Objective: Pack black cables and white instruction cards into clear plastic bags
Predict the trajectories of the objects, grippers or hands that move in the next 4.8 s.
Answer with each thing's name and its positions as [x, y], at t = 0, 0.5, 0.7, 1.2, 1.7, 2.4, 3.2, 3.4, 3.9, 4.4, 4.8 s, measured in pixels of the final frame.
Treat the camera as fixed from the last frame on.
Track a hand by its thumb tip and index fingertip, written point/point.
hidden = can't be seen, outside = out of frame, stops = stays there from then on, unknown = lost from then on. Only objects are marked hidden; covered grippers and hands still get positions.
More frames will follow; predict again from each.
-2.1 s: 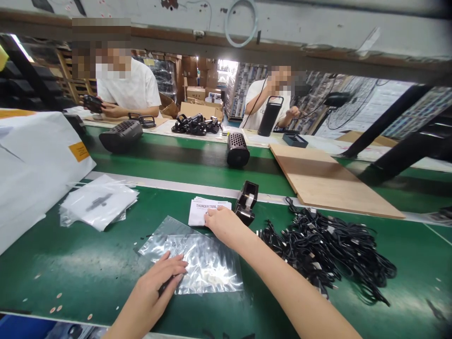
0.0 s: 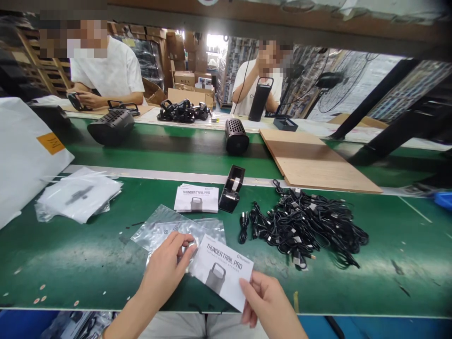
white instruction card: [222, 271] [221, 268] [220, 272] [177, 243] [174, 244] [184, 245] [207, 278] [203, 253] stops
clear plastic bag: [177, 250] [174, 252] [174, 252] [175, 250] [172, 250] [182, 247] [206, 277] [204, 248] [205, 247] [205, 248] [203, 250]
coiled black cable: [244, 227] [244, 227] [244, 227] [244, 227] [225, 232] [219, 249] [204, 287] [202, 259] [202, 259] [209, 256] [205, 259]
left hand: [193, 246]/[194, 245] [199, 260]/[198, 258] [198, 258]/[199, 263] [208, 256]/[207, 266] [206, 251]/[204, 260] [197, 239]/[196, 245] [196, 242]/[203, 248] [189, 227]/[201, 239] [196, 226]/[200, 228] [182, 218]/[194, 211] [197, 230]/[198, 231]
right hand: [237, 275]/[235, 290] [237, 271]/[241, 289] [239, 274]/[239, 295] [220, 244]/[211, 249] [229, 238]/[225, 234] [199, 251]/[192, 251] [236, 291]/[249, 278] [234, 248]/[230, 220] [222, 234]/[218, 219] [237, 233]/[218, 239] [233, 190]/[231, 198]

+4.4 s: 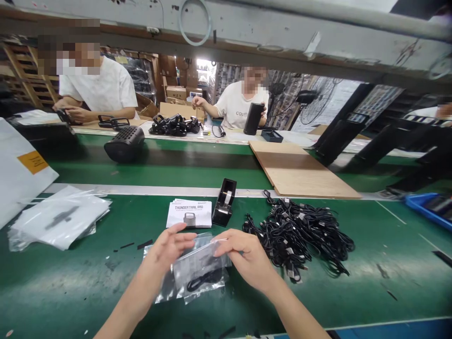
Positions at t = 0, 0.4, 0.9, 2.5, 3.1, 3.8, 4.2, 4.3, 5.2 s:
coiled black cable: [203, 279] [199, 282] [192, 283] hidden hidden hidden hidden hidden hidden
white instruction card: hidden [189, 215] [189, 215] [188, 217] [175, 259] [249, 262] [241, 259] [239, 264] [228, 277]
clear plastic bag: hidden hidden hidden [177, 273] [173, 294] [177, 273] [178, 274] [178, 274] [171, 278]
left hand: [175, 239]/[187, 229] [191, 250]/[192, 251] [183, 249]/[186, 247] [178, 338]/[184, 291] [161, 259]/[173, 249] [209, 261]/[204, 268] [205, 261]/[203, 278] [206, 262]/[206, 273] [206, 267]/[204, 272]
right hand: [231, 250]/[212, 259] [225, 205]/[224, 213] [223, 220]/[225, 230] [192, 228]/[192, 219] [191, 263]/[190, 244] [267, 264]/[268, 273] [257, 264]/[259, 275] [256, 270]/[261, 284] [249, 271]/[250, 280]

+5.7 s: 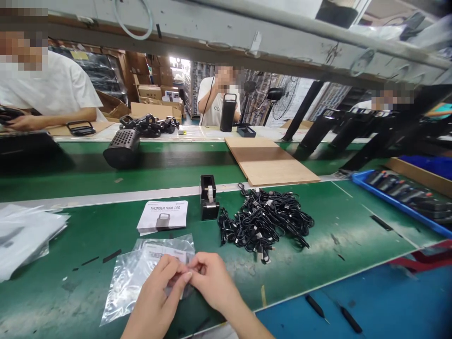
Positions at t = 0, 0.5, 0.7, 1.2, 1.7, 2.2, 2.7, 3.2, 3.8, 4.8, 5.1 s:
white instruction card: [164, 262] [140, 281] [139, 281] [147, 279] [139, 272] [166, 327] [171, 271] [178, 255] [174, 267] [167, 263] [173, 250]
clear plastic bag: [145, 284] [134, 288] [132, 291] [139, 290] [140, 272] [165, 316] [170, 264] [177, 255] [173, 267] [167, 263] [173, 254]
coiled black cable: [223, 229] [214, 236] [196, 262] [180, 263] [171, 284] [153, 331] [165, 277] [175, 258] [168, 276] [164, 269] [170, 272]
left hand: [188, 271]/[189, 282] [181, 271]/[179, 281] [179, 269]/[178, 280] [178, 270]/[179, 277] [140, 249]/[147, 247] [155, 285]/[169, 281] [161, 250]/[166, 250] [165, 245]/[170, 243] [161, 240]/[167, 232] [158, 236]/[163, 242] [167, 247]/[169, 254]
right hand: [187, 274]/[188, 279] [222, 243]/[224, 250] [207, 264]/[207, 276] [191, 267]/[190, 274] [143, 273]/[142, 279] [173, 302]/[164, 315] [192, 235]/[187, 245] [194, 234]/[191, 229] [205, 241]/[189, 247] [203, 226]/[204, 235] [175, 245]/[181, 265]

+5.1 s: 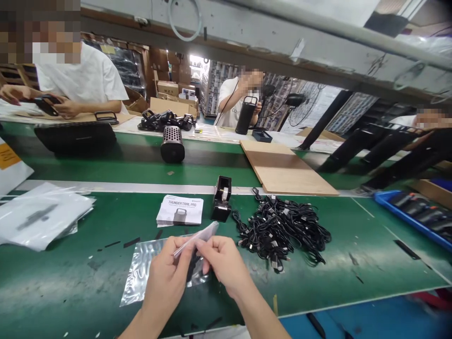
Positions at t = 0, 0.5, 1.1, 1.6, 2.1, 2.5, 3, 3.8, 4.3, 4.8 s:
white instruction card: [181, 210] [182, 210] [157, 242] [227, 256] [229, 260] [219, 271] [195, 265] [166, 265] [167, 270] [155, 267]
clear plastic bag: [145, 270] [145, 270] [145, 270] [158, 260] [159, 254] [159, 256] [169, 258] [166, 270] [167, 274] [157, 268]
coiled black cable: hidden hidden hidden [241, 222] [241, 222] [241, 222] [241, 222] [240, 236] [204, 264] [199, 268]
right hand: [198, 240]/[202, 260] [191, 238]/[188, 223] [183, 238]/[175, 239] [240, 250]/[235, 244] [244, 255]/[239, 248] [231, 265]/[227, 263] [205, 271]/[205, 279] [239, 242]/[237, 242] [212, 262]/[208, 264] [187, 288]/[186, 289]

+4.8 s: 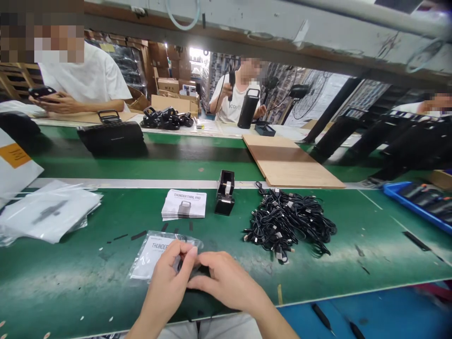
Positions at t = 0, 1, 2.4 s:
white instruction card: [161, 257] [203, 257] [199, 246]
clear plastic bag: [162, 257] [202, 252] [199, 248]
coiled black cable: [203, 258] [189, 265] [191, 254]
left hand: [195, 249]/[194, 260] [180, 239]/[190, 247] [187, 233]/[190, 235]
right hand: [192, 276]/[192, 278] [226, 254]/[221, 214] [228, 193]/[228, 199]

